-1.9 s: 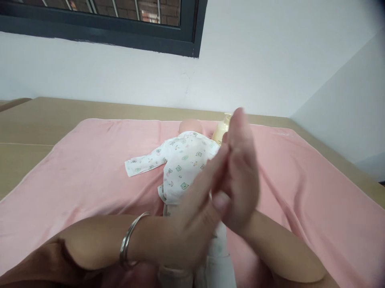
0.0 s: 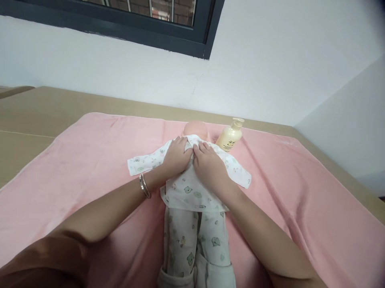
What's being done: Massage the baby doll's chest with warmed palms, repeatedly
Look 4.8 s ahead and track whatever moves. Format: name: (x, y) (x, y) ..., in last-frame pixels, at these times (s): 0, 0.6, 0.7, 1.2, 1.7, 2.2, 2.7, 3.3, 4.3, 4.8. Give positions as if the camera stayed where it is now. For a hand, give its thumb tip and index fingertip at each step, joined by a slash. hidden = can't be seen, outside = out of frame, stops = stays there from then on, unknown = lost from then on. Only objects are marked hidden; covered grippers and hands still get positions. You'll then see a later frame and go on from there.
left hand: (190, 149)/(191, 142) (191, 150)/(192, 152) (194, 154)/(194, 152) (195, 153)/(194, 156) (191, 149)/(191, 153) (193, 152)/(193, 153) (195, 155)/(196, 153) (195, 156)/(195, 153) (193, 149)/(192, 148) (193, 149)/(192, 147)
right hand: (196, 154)/(195, 145) (199, 152)/(199, 150) (199, 148)/(200, 149) (200, 149)/(201, 151) (199, 152)/(199, 151) (199, 149)/(200, 148) (200, 149)/(202, 148) (200, 149)/(201, 148) (200, 149)/(199, 146) (200, 148)/(199, 145)

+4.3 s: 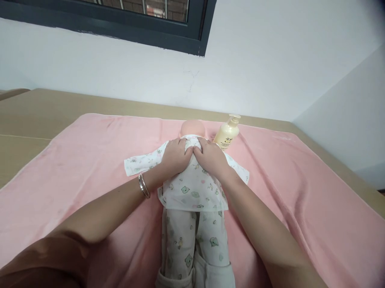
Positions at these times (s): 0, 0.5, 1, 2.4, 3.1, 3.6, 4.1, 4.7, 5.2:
left hand: (189, 147)/(189, 145) (189, 147)/(189, 145) (192, 152)/(191, 145) (189, 151)/(188, 154) (188, 146)/(187, 147) stops

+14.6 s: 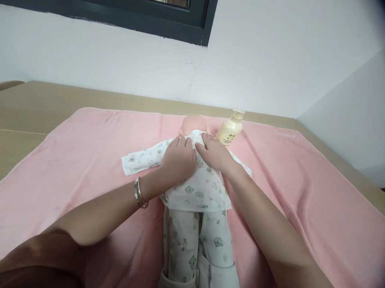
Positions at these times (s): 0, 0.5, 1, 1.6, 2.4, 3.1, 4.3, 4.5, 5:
left hand: (192, 149)/(190, 144) (188, 148)/(187, 151) (188, 147)/(188, 152) (187, 143)/(189, 138) (183, 143)/(184, 136) (184, 144)/(187, 139) (214, 90)/(221, 104) (219, 90)/(226, 105) (204, 93)/(217, 104)
right hand: (197, 142)/(198, 143) (197, 145)/(196, 147) (196, 147)/(197, 146) (195, 143)/(199, 144) (196, 144)/(196, 132) (197, 143)/(196, 130) (240, 124)/(239, 102) (236, 124)/(236, 105) (233, 124)/(233, 108)

